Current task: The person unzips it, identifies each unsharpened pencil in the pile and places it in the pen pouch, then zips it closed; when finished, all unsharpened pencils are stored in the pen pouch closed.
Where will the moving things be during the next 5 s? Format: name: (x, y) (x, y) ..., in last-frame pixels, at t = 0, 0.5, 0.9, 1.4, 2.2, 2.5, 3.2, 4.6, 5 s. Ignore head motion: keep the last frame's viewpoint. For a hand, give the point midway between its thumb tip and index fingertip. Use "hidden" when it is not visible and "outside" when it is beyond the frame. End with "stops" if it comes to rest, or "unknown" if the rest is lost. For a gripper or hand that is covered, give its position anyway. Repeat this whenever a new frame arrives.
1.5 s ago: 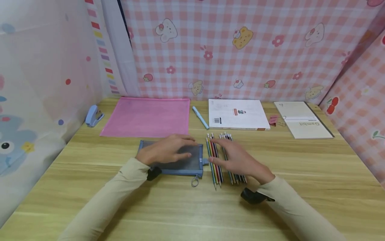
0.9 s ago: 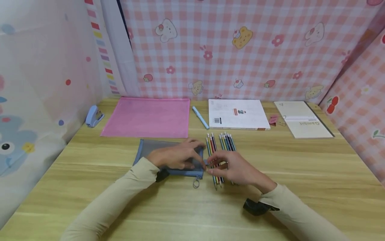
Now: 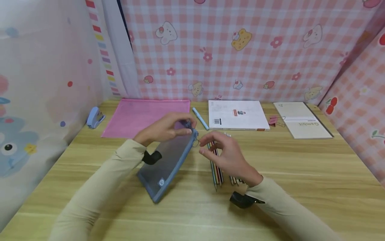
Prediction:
blue mesh pen pouch: (168, 163) (181, 170) (184, 168) (185, 157) (181, 150) (184, 150) (193, 145) (182, 152) (182, 153)
yellow unsharpened pencil: (212, 151) (212, 151) (212, 151) (212, 151) (212, 151) (212, 151) (212, 151) (212, 151) (212, 163)
teal sharpened pencil: (212, 171) (212, 171) (212, 171) (212, 171) (212, 171) (212, 171) (212, 171) (211, 165) (202, 166)
left hand: (192, 131) (197, 126) (197, 126) (186, 116) (178, 112) (184, 113) (185, 124) stops
right hand: (199, 145) (198, 140) (199, 138) (195, 156) (198, 171) (197, 171) (198, 167) (211, 153) (208, 154)

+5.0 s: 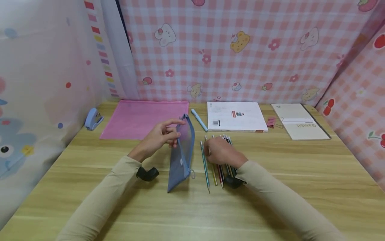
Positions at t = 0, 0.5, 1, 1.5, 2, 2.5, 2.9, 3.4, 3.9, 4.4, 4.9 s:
yellow unsharpened pencil: (212, 164) (213, 160) (206, 131) (196, 130) hidden hidden hidden hidden hidden hidden hidden
dark unsharpened pencil: (215, 150) (215, 150) (215, 150) (215, 150) (215, 150) (215, 150) (215, 150) (220, 163) (218, 161) (219, 156) (214, 135)
red sharpened pencil: (219, 171) (219, 171) (219, 171) (219, 171) (219, 171) (219, 171) (219, 171) (216, 164) (212, 164) stops
right hand: (207, 155) (206, 152) (203, 125) (193, 125) (186, 142) (207, 134) (213, 148) (214, 154) (213, 154) (211, 150) (211, 130)

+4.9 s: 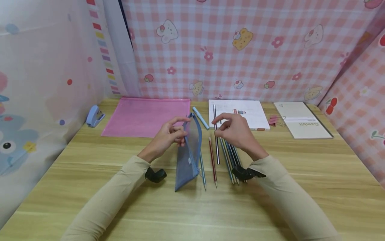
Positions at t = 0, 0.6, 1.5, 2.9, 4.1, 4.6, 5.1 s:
dark unsharpened pencil: (217, 134) (198, 131) hidden hidden hidden hidden hidden
yellow unsharpened pencil: (230, 161) (230, 161) (230, 161) (227, 160) (201, 129) (194, 136) hidden
right hand: (212, 128) (195, 129) (215, 131) (220, 153) (198, 123) (192, 139) (221, 130)

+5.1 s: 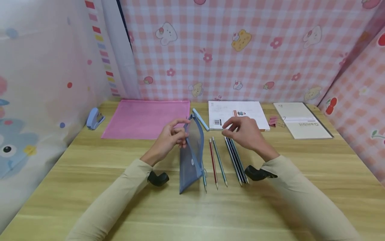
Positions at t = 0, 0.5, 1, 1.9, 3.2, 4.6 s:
dark unsharpened pencil: (236, 161) (236, 161) (235, 163) (231, 159) (196, 139) hidden
teal sharpened pencil: (233, 162) (233, 162) (232, 161) (224, 163) stops
right hand: (220, 131) (231, 149) (229, 155) (224, 152) (194, 139) (231, 152)

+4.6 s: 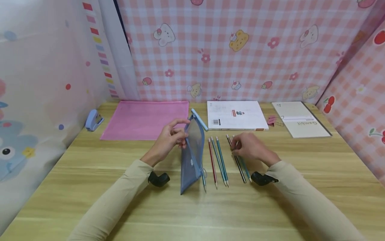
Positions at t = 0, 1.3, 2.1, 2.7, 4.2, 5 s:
blue mesh pen pouch: (191, 155) (191, 154) (191, 155) (191, 154) (185, 148) (178, 152)
dark unsharpened pencil: (236, 159) (222, 142) (195, 137) hidden hidden hidden
left hand: (188, 127) (186, 127) (187, 127) (186, 127) (188, 175) (171, 177)
right hand: (230, 151) (215, 133) (192, 135) (199, 147) (190, 168) (183, 150)

